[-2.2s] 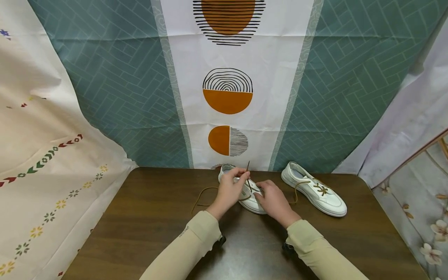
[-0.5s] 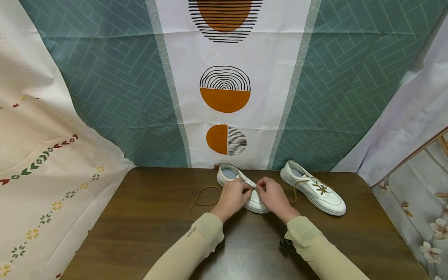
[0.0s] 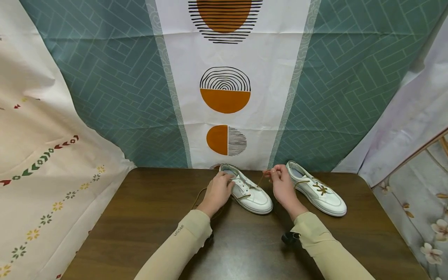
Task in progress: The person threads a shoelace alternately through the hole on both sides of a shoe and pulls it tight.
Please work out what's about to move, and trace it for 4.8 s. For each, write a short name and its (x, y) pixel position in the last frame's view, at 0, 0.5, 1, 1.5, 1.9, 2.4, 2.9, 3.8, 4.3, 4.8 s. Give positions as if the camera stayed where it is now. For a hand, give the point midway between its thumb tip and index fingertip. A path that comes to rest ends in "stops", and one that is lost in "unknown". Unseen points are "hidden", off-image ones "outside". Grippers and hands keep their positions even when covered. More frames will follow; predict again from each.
brown shoelace: (250, 192) (250, 192) (251, 193) (252, 191) (253, 192) (256, 188) (256, 188) (257, 185) (256, 180) (248, 184)
left hand: (233, 180) (232, 182) (233, 183) (232, 183) (232, 183) (232, 183) (232, 183) (242, 177) (254, 176) (231, 166)
right hand: (270, 170) (262, 174) (259, 188) (270, 172) (265, 176) (272, 178) (279, 174) (273, 163) (259, 174) (256, 172)

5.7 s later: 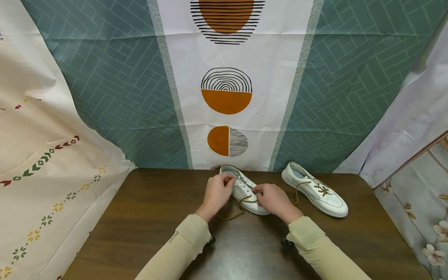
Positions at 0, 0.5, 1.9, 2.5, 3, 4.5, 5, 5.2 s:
brown shoelace: (245, 194) (245, 197) (246, 204) (247, 203) (249, 199) (253, 197) (253, 190) (253, 189)
left hand: (233, 179) (240, 193) (239, 196) (242, 193) (242, 186) stops
right hand: (253, 192) (251, 193) (245, 190) (246, 195) (250, 189) (255, 192) (259, 172) (263, 167)

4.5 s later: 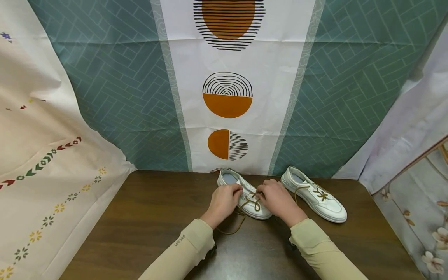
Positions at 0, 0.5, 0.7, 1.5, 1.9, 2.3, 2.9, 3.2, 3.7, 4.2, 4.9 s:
brown shoelace: (253, 201) (252, 193) (252, 193) (256, 184) (256, 184) (250, 183) (247, 199) (244, 204) (244, 204) (243, 202) (253, 198)
left hand: (241, 190) (240, 191) (240, 191) (240, 191) (240, 191) (240, 192) (233, 197) (230, 211) (225, 207) (236, 178) (251, 188)
right hand: (254, 195) (259, 175) (262, 171) (276, 161) (275, 162) (262, 161) (256, 185) (256, 187) (257, 185) (251, 183) (254, 177)

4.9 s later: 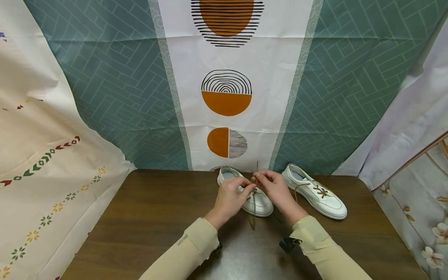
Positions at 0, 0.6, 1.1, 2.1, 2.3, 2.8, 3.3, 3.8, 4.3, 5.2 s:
left hand: (250, 186) (244, 179) (245, 181) (249, 190) stops
right hand: (254, 175) (265, 167) (260, 179) (255, 186) (257, 185) (254, 186) stops

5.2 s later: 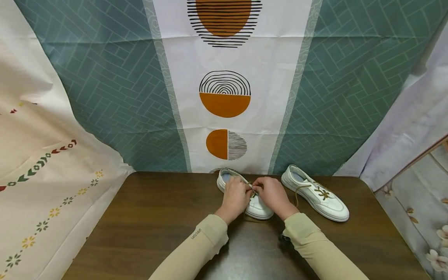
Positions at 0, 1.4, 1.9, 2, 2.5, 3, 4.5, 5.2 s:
brown shoelace: (253, 193) (254, 195) (252, 197) (252, 197) (251, 195) (250, 192) (243, 194) (245, 193)
left hand: (250, 191) (246, 177) (244, 191) (242, 193) (242, 182) (241, 176) (224, 184) (227, 181)
right hand: (251, 188) (258, 194) (257, 196) stops

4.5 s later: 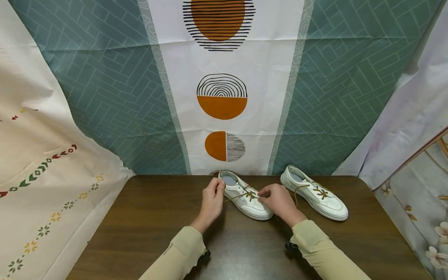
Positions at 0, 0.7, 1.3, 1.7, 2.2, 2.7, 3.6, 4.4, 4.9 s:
brown shoelace: (242, 194) (243, 193) (240, 188) (239, 185) (239, 187) (239, 188) (236, 194) (243, 194) (244, 196)
left hand: (223, 185) (226, 182) (225, 176) (227, 175) (234, 181) (234, 185) (229, 174) (236, 196) (238, 199)
right hand: (256, 198) (256, 198) (249, 194) (238, 186) (237, 187) (241, 188) (240, 200) (245, 192) (244, 191)

